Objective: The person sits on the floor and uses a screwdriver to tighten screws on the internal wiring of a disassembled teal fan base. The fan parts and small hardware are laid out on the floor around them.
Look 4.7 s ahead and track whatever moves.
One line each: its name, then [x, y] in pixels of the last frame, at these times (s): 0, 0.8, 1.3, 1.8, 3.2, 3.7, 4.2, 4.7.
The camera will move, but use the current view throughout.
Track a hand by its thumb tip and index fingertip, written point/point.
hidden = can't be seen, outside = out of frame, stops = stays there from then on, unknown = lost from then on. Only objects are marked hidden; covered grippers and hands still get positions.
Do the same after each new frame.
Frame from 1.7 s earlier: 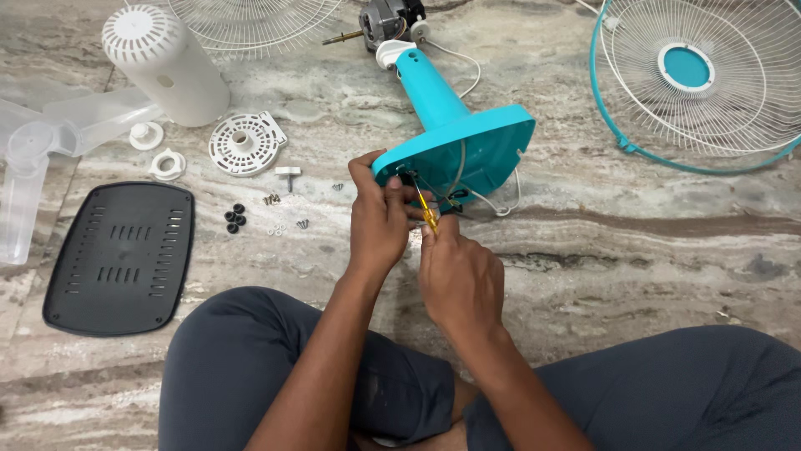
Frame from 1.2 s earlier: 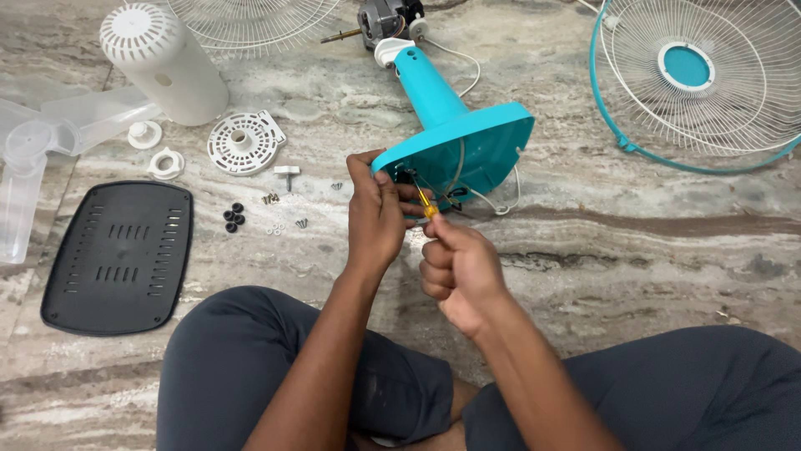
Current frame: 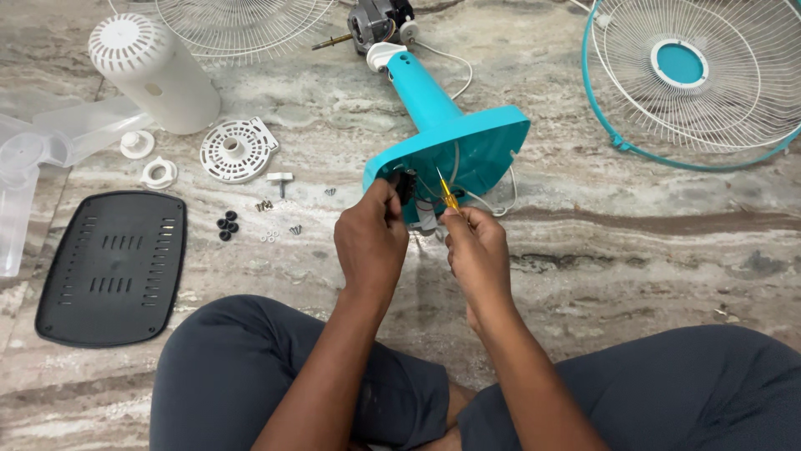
yellow screwdriver: [449, 198] [434, 204] [443, 209] [445, 209] [426, 217] [411, 213] [419, 215] [435, 235]
left hand: [389, 208]/[391, 207] [392, 246]/[365, 245] [300, 229]/[296, 212] [297, 225]/[293, 220] [392, 233]/[352, 190] [387, 223]/[366, 196] [390, 232]/[355, 217] [405, 232]/[408, 223]
right hand: [448, 211]/[437, 224] [438, 225]/[427, 221] [440, 231]/[432, 214] [440, 231]/[432, 213] [399, 216]/[436, 189] [397, 204]/[416, 185] [402, 214]/[431, 181] [428, 245]/[429, 254]

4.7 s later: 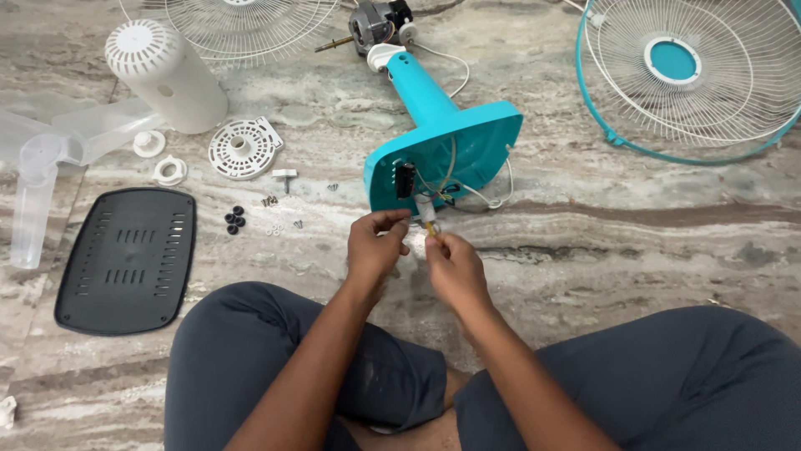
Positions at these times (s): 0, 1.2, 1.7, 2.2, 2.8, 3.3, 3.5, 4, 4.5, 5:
yellow screwdriver: [432, 229] [444, 211] [439, 210] [437, 210] [423, 215] [424, 213] [421, 214] [419, 210] [419, 212] [427, 233]
left hand: [404, 227]/[407, 218] [384, 210]/[363, 205] [387, 208]/[381, 205] [390, 204]/[385, 202] [380, 204]/[387, 202] [381, 204]/[388, 203] [380, 204]/[390, 204] [379, 204]/[390, 205] [379, 206]/[384, 202] [403, 223]/[340, 227]
right hand: [426, 238]/[427, 247] [408, 214]/[411, 209] [405, 211]/[406, 207] [405, 213]/[405, 206] [405, 205]/[407, 207] [405, 209]/[412, 211] [406, 207]/[408, 212] [405, 206]/[413, 207] [403, 211]/[418, 203] [422, 252]/[427, 231]

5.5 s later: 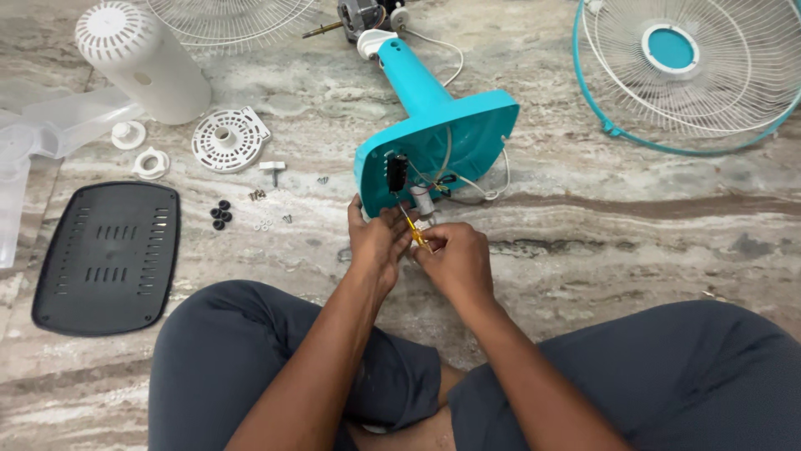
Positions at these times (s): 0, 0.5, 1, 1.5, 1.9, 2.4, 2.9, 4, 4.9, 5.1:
teal fan base: [433, 129] [430, 129] [431, 128] [428, 129] [425, 126] [416, 114] stops
yellow screwdriver: [417, 233] [415, 230] [417, 230] [416, 230] [413, 224] [402, 206] [403, 210] [404, 209] [403, 199] [405, 201]
left hand: [394, 212]/[362, 194] [405, 220]/[366, 192] [407, 218]/[362, 194] [408, 221]/[357, 197] [381, 200]/[351, 190] [354, 182]/[344, 171] [386, 191]/[352, 168] [361, 180]/[359, 171] [360, 175]/[357, 174] [394, 191]/[348, 179]
right hand: [416, 250]/[424, 235] [417, 245]/[421, 230] [418, 244]/[421, 231] [416, 242]/[419, 231] [411, 234]/[413, 223] [401, 214]/[403, 201] [395, 223]/[404, 203] [403, 225]/[410, 215] [410, 204]/[415, 227] [413, 203]/[418, 232]

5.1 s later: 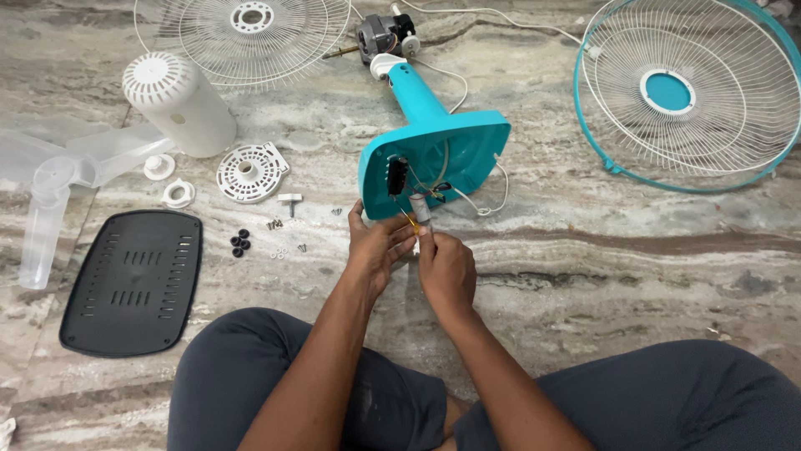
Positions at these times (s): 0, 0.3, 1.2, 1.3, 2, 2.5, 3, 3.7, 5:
left hand: [404, 218]/[359, 205] [405, 222]/[361, 201] [369, 205]/[365, 203] [383, 206]/[366, 204] [367, 206]/[365, 203] [369, 206]/[368, 205] [369, 203]/[367, 206] stops
right hand: [422, 230]/[426, 258] [405, 238]/[423, 253] [411, 244]/[411, 263] [417, 242]/[406, 262] [409, 252]/[416, 262] [420, 243]/[414, 251] [417, 246]/[422, 240] [421, 225]/[416, 235] [411, 243]/[419, 253]

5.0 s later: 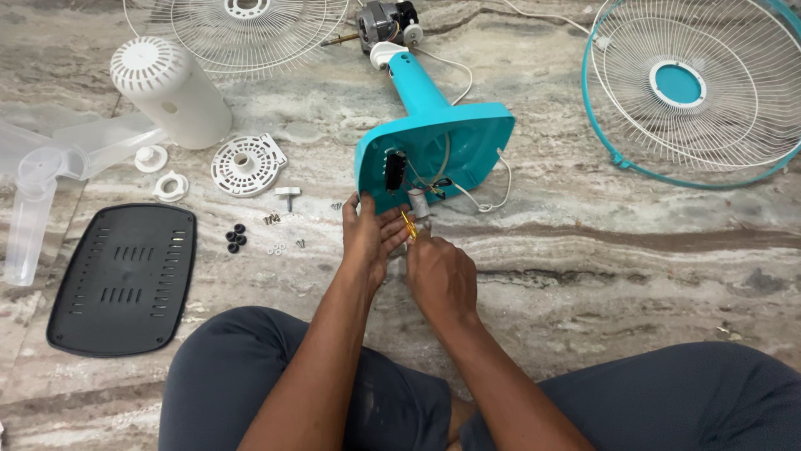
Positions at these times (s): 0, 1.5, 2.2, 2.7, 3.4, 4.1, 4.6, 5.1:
right hand: [413, 240]/[422, 250] [412, 242]/[418, 241] [402, 234]/[398, 235] [414, 241]/[419, 234] [411, 243]/[416, 238] [414, 241]/[419, 241] [410, 241]/[417, 240] [411, 235]/[402, 244]

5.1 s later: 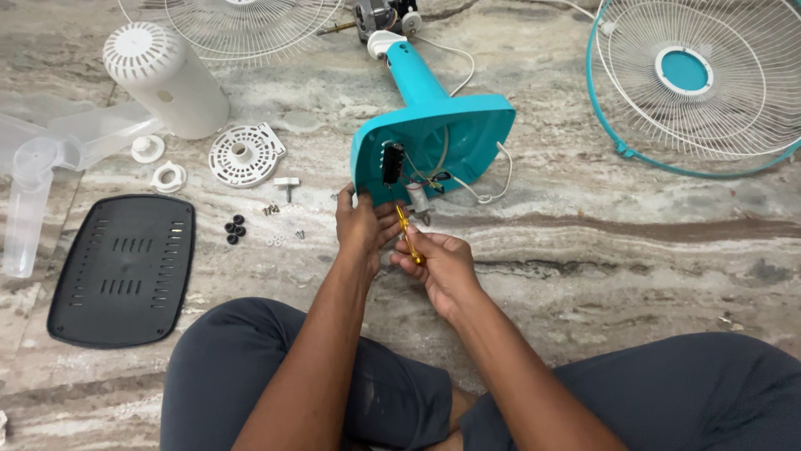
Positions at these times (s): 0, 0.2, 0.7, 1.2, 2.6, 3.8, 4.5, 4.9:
yellow screwdriver: [407, 229] [407, 225] [411, 221] [413, 221] [413, 224] [412, 208] stops
left hand: [364, 189]/[364, 183] [367, 189]/[363, 182] [367, 179]/[367, 178] [367, 181]/[368, 182] [366, 180]/[367, 180] [369, 171]/[374, 169] stops
right hand: [412, 229]/[404, 238] [408, 236]/[415, 235] [411, 237]/[415, 236] [425, 228]/[410, 239] [420, 218]/[408, 229] [415, 224]/[423, 229] stops

